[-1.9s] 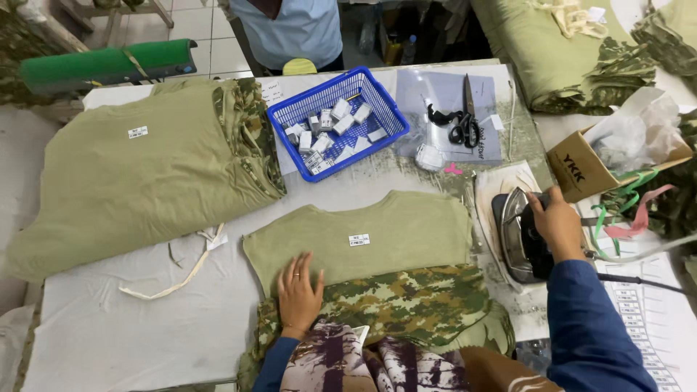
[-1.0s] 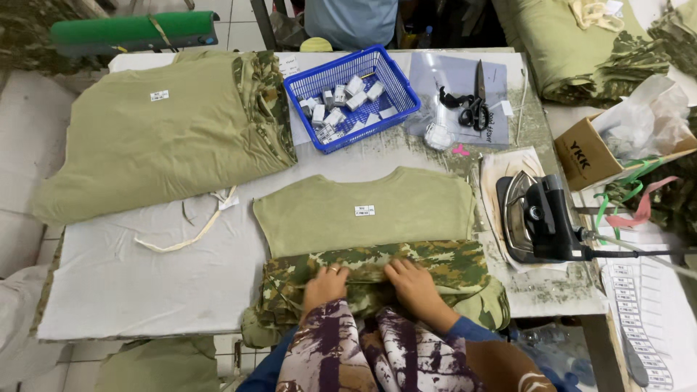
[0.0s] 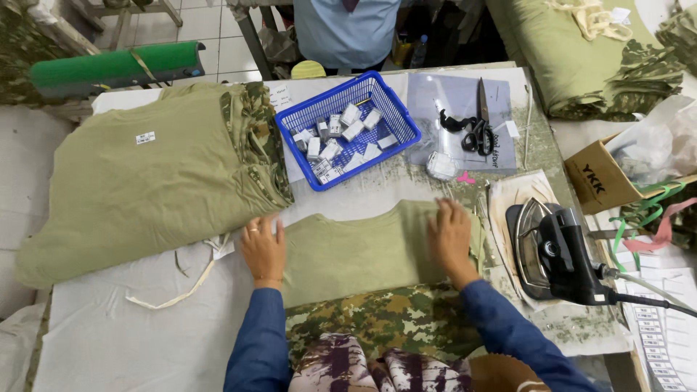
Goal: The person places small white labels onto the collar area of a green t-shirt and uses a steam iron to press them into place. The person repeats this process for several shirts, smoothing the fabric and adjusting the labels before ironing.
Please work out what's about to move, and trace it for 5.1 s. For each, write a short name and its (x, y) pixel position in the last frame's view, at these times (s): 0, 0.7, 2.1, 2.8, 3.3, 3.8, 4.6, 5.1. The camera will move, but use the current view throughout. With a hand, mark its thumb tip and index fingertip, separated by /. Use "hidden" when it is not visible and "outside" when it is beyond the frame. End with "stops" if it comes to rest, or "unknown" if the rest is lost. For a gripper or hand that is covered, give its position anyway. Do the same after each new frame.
black steam iron: (558, 253) (558, 253) (558, 253) (558, 253) (558, 253) (563, 253) (369, 256) (548, 250)
left hand: (279, 222)/(272, 219) (327, 251)/(315, 231) (376, 261)/(369, 254) (358, 257)/(331, 233) (363, 260)/(331, 231) (324, 247)/(306, 227) (292, 251)/(285, 235) (340, 291)/(330, 274)
right hand: (428, 216)/(438, 199) (439, 171)/(441, 163) (384, 257)/(387, 255) (383, 251)/(391, 240) (386, 252)/(401, 247) (542, 209)/(575, 201) (336, 268)/(347, 245) (546, 210)/(568, 217)

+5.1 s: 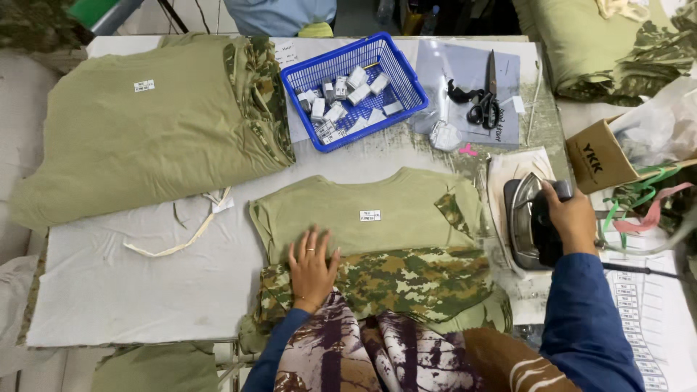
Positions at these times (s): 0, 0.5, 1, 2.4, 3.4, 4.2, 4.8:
green and camouflage t-shirt: (376, 281) (375, 281) (375, 281) (367, 215) stops
small white label: hidden hidden hidden (446, 136) (370, 215) stops
left hand: (339, 249)/(329, 234) (374, 295)/(366, 276) (311, 288)/(312, 285) (326, 211)/(311, 189) (374, 217)/(361, 210) (369, 218)/(361, 188) (359, 222)/(328, 190)
right hand: (544, 183)/(564, 192) (391, 277)/(392, 281) (444, 288)/(443, 273) (456, 132)/(457, 130) (376, 216)/(378, 213) (374, 217)/(373, 209) (380, 214)/(394, 205)

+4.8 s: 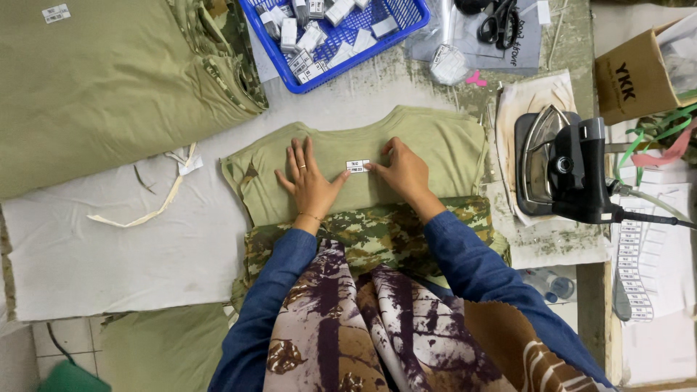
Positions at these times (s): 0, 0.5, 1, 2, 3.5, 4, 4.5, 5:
black steam iron: (565, 167) (566, 169) (448, 159) (567, 173) stops
green and camouflage t-shirt: (370, 234) (370, 234) (370, 234) (370, 234) (361, 162) (354, 166) stops
small white label: hidden hidden hidden hidden hidden (446, 58) (353, 169) (360, 163)
left hand: (346, 177)/(308, 141) (313, 165)/(290, 142) (287, 168)/(270, 147) (306, 181)/(296, 164) (328, 166)/(330, 140) (316, 161)/(296, 135) (331, 175)/(319, 147) (346, 172)/(311, 140)
right hand: (370, 168)/(385, 155) (501, 123)/(550, 108) (426, 156)/(441, 128) (519, 142)/(549, 118) (404, 138)/(408, 125) (441, 68)/(450, 55) (359, 167)/(359, 169) (364, 168)/(380, 159)

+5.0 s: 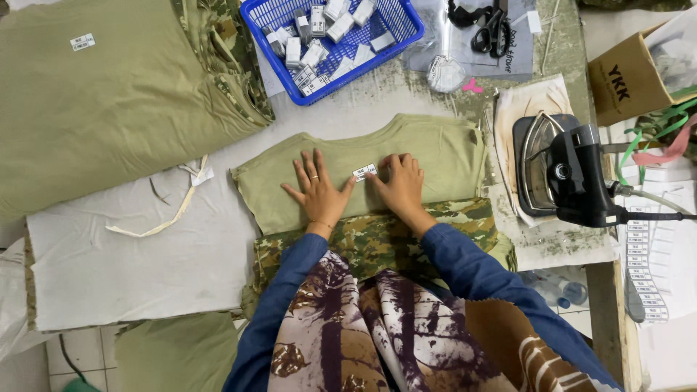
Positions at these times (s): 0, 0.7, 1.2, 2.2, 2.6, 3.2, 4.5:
black steam iron: (566, 172) (566, 172) (566, 172) (370, 168) (444, 154) (569, 174) (569, 174)
green and camouflage t-shirt: (374, 240) (374, 240) (374, 240) (374, 240) (374, 240) (374, 240) (360, 180)
left hand: (352, 181)/(318, 151) (351, 180)/(309, 150) (354, 179)/(312, 150) (259, 176)/(244, 161) (251, 180)/(236, 167) (282, 190)/(260, 173) (289, 166)/(280, 164)
right hand: (369, 177)/(384, 167) (374, 175)/(393, 164) (375, 175)/(396, 164) (338, 186)/(337, 155) (417, 143)/(435, 122) (469, 163)/(484, 148) (423, 146)/(443, 145)

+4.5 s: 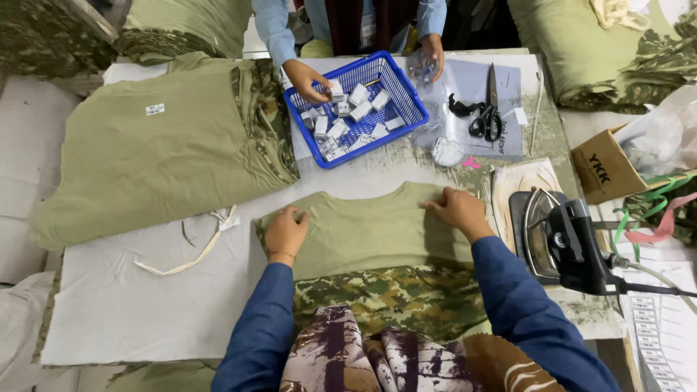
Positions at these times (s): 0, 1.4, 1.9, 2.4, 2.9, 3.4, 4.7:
small white label: hidden hidden hidden (443, 139) (426, 174) (348, 215) (364, 224)
left hand: (308, 215)/(299, 213) (301, 204)/(292, 193) (334, 224)/(318, 201) (334, 227)/(322, 205) (347, 231)/(335, 207) (341, 220)/(338, 212) (364, 223)/(355, 206)
right hand: (428, 206)/(446, 207) (437, 184)/(448, 173) (451, 136)/(453, 136) (447, 152)/(442, 136) (412, 177)/(418, 166) (449, 204)/(460, 198) (370, 236)/(374, 224)

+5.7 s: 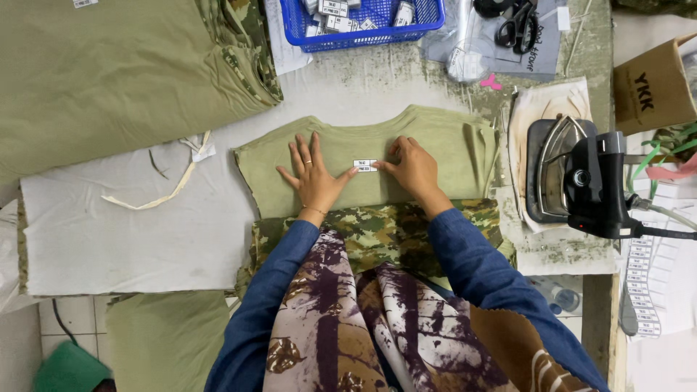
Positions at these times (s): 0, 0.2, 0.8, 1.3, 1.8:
black steam iron: (582, 180) (582, 180) (584, 174) (382, 168) (476, 164)
left hand: (354, 170)/(314, 134) (354, 172)/(315, 134) (291, 156)/(272, 135) (272, 157)/(259, 138) (271, 158)/(261, 141)
right hand: (376, 167)/(394, 156) (375, 167)/(393, 157) (587, 139)/(616, 131) (347, 184)/(345, 153) (455, 138)/(476, 124)

